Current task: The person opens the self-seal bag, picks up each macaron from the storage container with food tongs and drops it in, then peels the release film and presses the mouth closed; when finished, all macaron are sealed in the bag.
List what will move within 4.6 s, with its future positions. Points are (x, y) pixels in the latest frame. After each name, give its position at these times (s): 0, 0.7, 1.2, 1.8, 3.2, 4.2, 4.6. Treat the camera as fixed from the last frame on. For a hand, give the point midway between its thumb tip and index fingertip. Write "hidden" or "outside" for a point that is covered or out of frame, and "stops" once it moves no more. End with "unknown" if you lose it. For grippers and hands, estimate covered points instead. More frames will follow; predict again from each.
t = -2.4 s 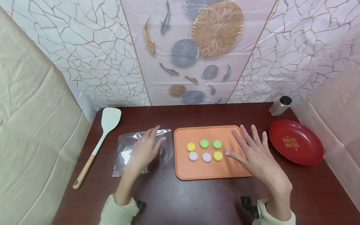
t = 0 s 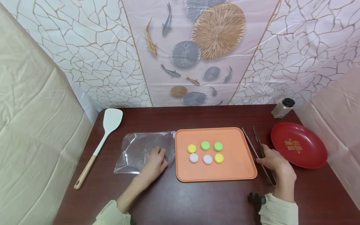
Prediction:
metal food tongs: (260, 154) (260, 154) (260, 154) (260, 153) (241, 152) (243, 154) (234, 149)
green macaron: (218, 146) (218, 146) (218, 146) (218, 146) (218, 146) (218, 147) (210, 141)
left hand: (168, 157) (171, 159) (172, 161) (170, 164) (164, 154) (162, 152) (160, 151)
right hand: (262, 153) (261, 152) (261, 152) (261, 152) (250, 156) (250, 158) (243, 154)

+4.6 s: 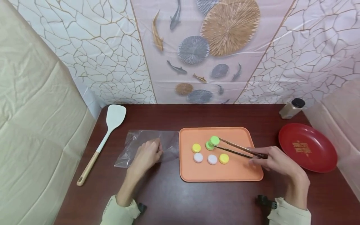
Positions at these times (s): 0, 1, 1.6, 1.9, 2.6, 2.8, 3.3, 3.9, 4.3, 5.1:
clear plastic self-seal bag: (146, 146) (148, 145) (148, 149) (147, 149) (140, 144) (140, 143) (145, 147) (144, 148) stops
metal food tongs: (241, 150) (196, 150) (187, 151) (186, 151) (176, 150) (176, 150) (183, 151) (177, 150) (175, 150) (167, 153)
green macaron: (215, 141) (173, 146) (165, 148) (164, 149) (162, 149) (161, 149) (159, 150) (157, 149) (156, 150) (141, 151)
left hand: (164, 150) (166, 153) (168, 146) (168, 146) (166, 143) (165, 142) (162, 140) (166, 141) stops
right hand: (250, 155) (204, 154) (196, 155) (196, 155) (186, 153) (186, 153) (190, 154) (188, 152) (186, 152) (177, 156)

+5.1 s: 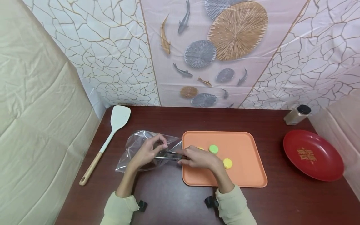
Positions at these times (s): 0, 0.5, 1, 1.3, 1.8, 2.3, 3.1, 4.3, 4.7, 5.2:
metal food tongs: (170, 156) (163, 155) (165, 154) (170, 154) (187, 156) (189, 160) (218, 155) (254, 170) (256, 169) (235, 158)
green macaron: (144, 152) (136, 152) stops
yellow macaron: (227, 163) (227, 163) (227, 163) (227, 163) (227, 163) (227, 163) (227, 163) (226, 164) (228, 161) (208, 150)
right hand: (180, 159) (171, 157) (176, 157) (185, 155) (200, 158) (203, 162) (229, 162) (265, 176) (266, 174) (247, 166)

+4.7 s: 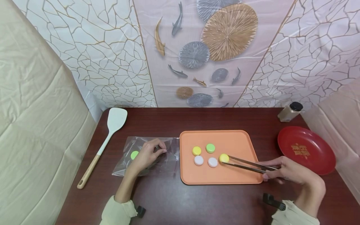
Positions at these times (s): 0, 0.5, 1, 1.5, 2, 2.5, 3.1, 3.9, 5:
metal food tongs: (251, 166) (231, 156) (203, 154) (183, 155) (174, 152) (169, 151) (167, 150) (169, 150) (237, 165)
yellow macaron: (224, 159) (205, 149) (178, 151) (162, 153) (151, 150) (140, 148) (137, 146) (135, 145) hidden
left hand: (170, 151) (170, 151) (170, 151) (169, 150) (169, 150) (170, 151) (169, 150) (165, 150) (162, 150)
right hand: (262, 170) (242, 163) (212, 158) (192, 158) (183, 154) (174, 152) (168, 154) (176, 152) (247, 169)

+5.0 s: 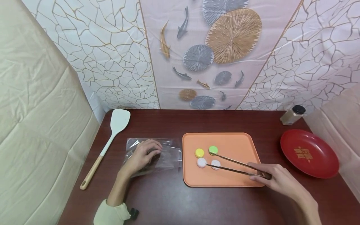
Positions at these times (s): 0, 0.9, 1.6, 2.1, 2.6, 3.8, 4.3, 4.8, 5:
metal food tongs: (240, 167) (245, 173) (235, 169) (222, 164) (207, 159) (181, 159) (174, 158) (176, 159) (184, 159)
pale lilac macaron: (215, 164) (215, 165) (205, 162) (192, 159) (179, 155) (156, 157) (154, 158) (151, 160) (151, 160)
right hand: (250, 171) (257, 176) (246, 171) (232, 165) (218, 162) (192, 160) (186, 162) (187, 161) (196, 161)

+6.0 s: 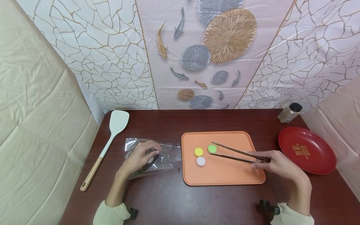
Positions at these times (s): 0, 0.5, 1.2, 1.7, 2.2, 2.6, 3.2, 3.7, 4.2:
metal food tongs: (240, 155) (240, 156) (236, 154) (220, 155) (197, 157) (186, 155) (175, 153) (173, 153) (187, 152)
green macaron: (212, 149) (212, 149) (209, 146) (192, 151) (173, 154) (162, 153) (149, 151) stops
right hand: (251, 160) (251, 162) (247, 157) (233, 158) (210, 159) (197, 157) (184, 154) (182, 154) (200, 154)

